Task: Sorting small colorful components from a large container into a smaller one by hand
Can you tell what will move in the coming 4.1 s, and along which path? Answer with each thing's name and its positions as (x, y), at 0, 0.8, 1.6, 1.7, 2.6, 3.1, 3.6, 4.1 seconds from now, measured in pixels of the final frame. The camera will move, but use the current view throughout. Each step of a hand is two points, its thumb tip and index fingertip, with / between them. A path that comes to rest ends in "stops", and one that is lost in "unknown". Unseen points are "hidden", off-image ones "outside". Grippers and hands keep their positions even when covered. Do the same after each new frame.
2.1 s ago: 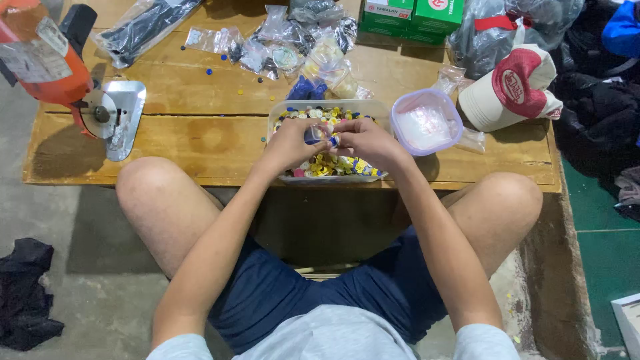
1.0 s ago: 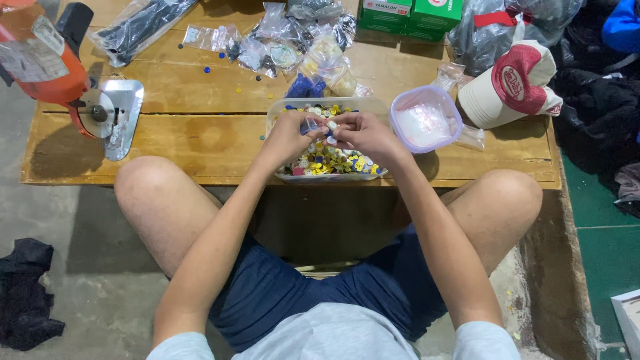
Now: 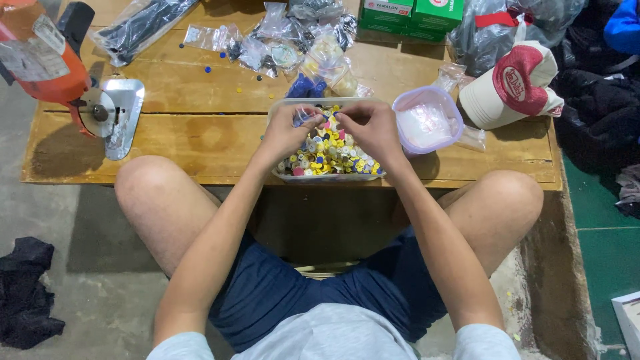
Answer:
small zip bag of blue buttons: (304, 119) (307, 121) (314, 122) (308, 118) (316, 134) (316, 136) (306, 122) (305, 119)
left hand: (321, 117)/(325, 115) (327, 118)/(330, 109) (330, 126)/(330, 118) (327, 115)/(325, 113) (320, 141)/(326, 132) (317, 143)/(323, 132) (322, 125)/(323, 118) (329, 124)/(328, 120)
right hand: (335, 117)/(336, 112) (330, 117)/(333, 108) (332, 115)/(324, 110) (336, 113)/(330, 107) (358, 149)/(354, 145) (357, 162)/(355, 165) (343, 134)/(344, 136) (328, 129)/(332, 122)

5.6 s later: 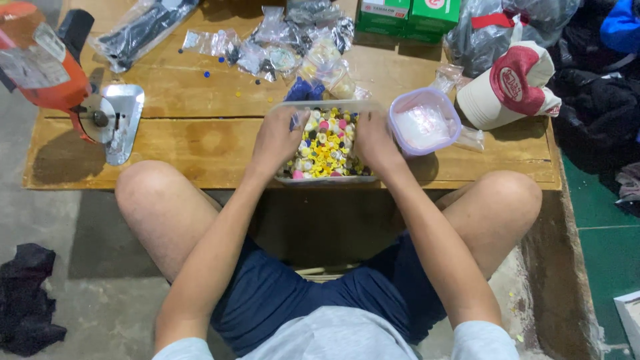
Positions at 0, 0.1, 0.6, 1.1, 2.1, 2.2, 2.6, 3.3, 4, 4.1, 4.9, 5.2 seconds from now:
small zip bag of blue buttons: (297, 121) (298, 124) (304, 130) (297, 121) (304, 124) (303, 125) (302, 124) (306, 130) (318, 138) (315, 135) (315, 138) (321, 146)
left hand: (309, 113)/(300, 127) (308, 119)/(297, 132) (316, 130)/(307, 142) (306, 116)/(303, 125) (319, 129)/(317, 122) (320, 128)/(318, 122) (320, 133)/(319, 124) (315, 138)/(315, 127) (321, 148)/(325, 137) (320, 144)/(321, 133) (320, 143)/(328, 135) (312, 154)/(324, 143)
right hand: (365, 133)/(367, 124) (361, 141)/(365, 131) (345, 139)/(350, 136) (335, 135)/(318, 117) (326, 133)/(318, 119) (325, 134)/(318, 120) (325, 131)/(320, 122) (341, 125)/(335, 119) (360, 108)/(350, 105) (362, 105)/(351, 108) (340, 145)/(344, 144) (348, 150)/(346, 145)

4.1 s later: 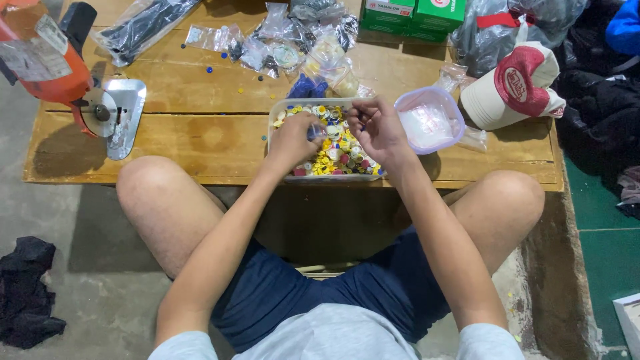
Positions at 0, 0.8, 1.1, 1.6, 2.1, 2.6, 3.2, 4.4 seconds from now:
small zip bag of blue buttons: (316, 132) (316, 136) (321, 143) (311, 124) (306, 120) (305, 118) (305, 118) (327, 133)
left hand: (321, 141)/(322, 130) (321, 140)/(329, 132) (313, 152)/(325, 141) (322, 130)/(325, 120) (331, 126)/(327, 113) (335, 123)/(329, 113) (334, 125)/(332, 112) (336, 140)/(327, 137)
right hand: (363, 102)/(353, 105) (341, 143)/(345, 142) (349, 148)/(347, 142) (345, 134)/(348, 134) (336, 129)/(335, 126) (338, 120)/(335, 119) (338, 120)/(337, 120) (343, 114)/(326, 93)

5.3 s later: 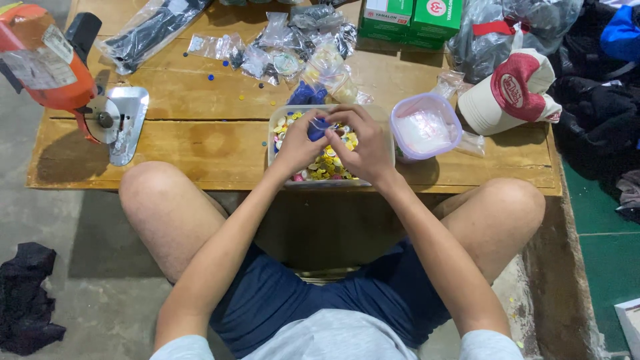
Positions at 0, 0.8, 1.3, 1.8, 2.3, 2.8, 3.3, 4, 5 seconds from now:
small zip bag of blue buttons: (318, 128) (328, 132) (336, 128) (334, 126) (328, 72) (317, 92) stops
small clear zip bag for yellow buttons: hidden hidden hidden hidden hidden hidden hidden (421, 106) (331, 132)
left hand: (336, 131)/(333, 117) (336, 121)/(340, 117) (332, 117)/(340, 113) (327, 111)/(329, 115) (314, 115)/(312, 118) (324, 139)/(317, 127) (326, 143)/(320, 131) (327, 132)/(324, 124) (325, 114)/(329, 109)
right hand: (327, 133)/(325, 120) (340, 117)/(348, 103) (342, 114)/(344, 111) (344, 113)/(344, 109) (340, 55)/(339, 58) (359, 76)/(361, 70) (393, 128)/(401, 134) (417, 95)/(420, 105) (333, 119)/(329, 112)

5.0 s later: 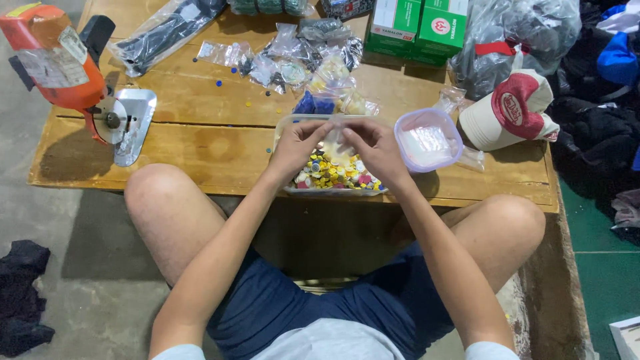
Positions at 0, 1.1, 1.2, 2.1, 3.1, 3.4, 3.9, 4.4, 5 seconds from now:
small clear zip bag for yellow buttons: (338, 143) (340, 176) (343, 177) (362, 206) (331, 195) (315, 167) (310, 136) (312, 146) (318, 152)
left hand: (332, 125)/(337, 120) (330, 158)/(335, 145) (329, 160)/(334, 147) (335, 192)/(341, 184) (338, 194)/(350, 192) (318, 165)/(329, 156) (317, 128)/(317, 123) (323, 137)/(316, 131) (337, 154)/(324, 131)
right hand: (340, 130)/(337, 123) (336, 155)/(334, 148) (335, 158)/(333, 150) (339, 191)/(343, 185) (337, 198)/(331, 189) (349, 158)/(346, 144) (338, 172)/(333, 164) (335, 172)/(334, 166) (346, 170)/(341, 165)

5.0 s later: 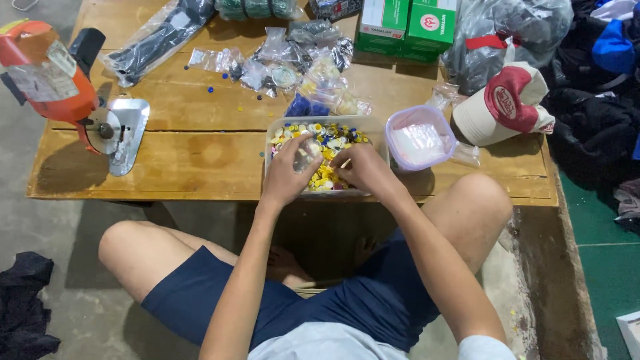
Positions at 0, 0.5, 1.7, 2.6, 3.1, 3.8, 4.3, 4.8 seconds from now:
left hand: (325, 157)/(313, 134) (332, 174)/(321, 142) (332, 176)/(323, 144) (332, 176)/(323, 144) (313, 147)/(309, 133) (325, 156)/(315, 137) (334, 170)/(320, 138) (335, 172)/(325, 140)
right hand: (338, 172)/(333, 167) (337, 155)/(334, 145) (328, 158)/(324, 145) (329, 157)/(321, 144) (338, 140)/(335, 126) (328, 179)/(325, 174) (334, 151)/(334, 140) (334, 152)/(326, 140)

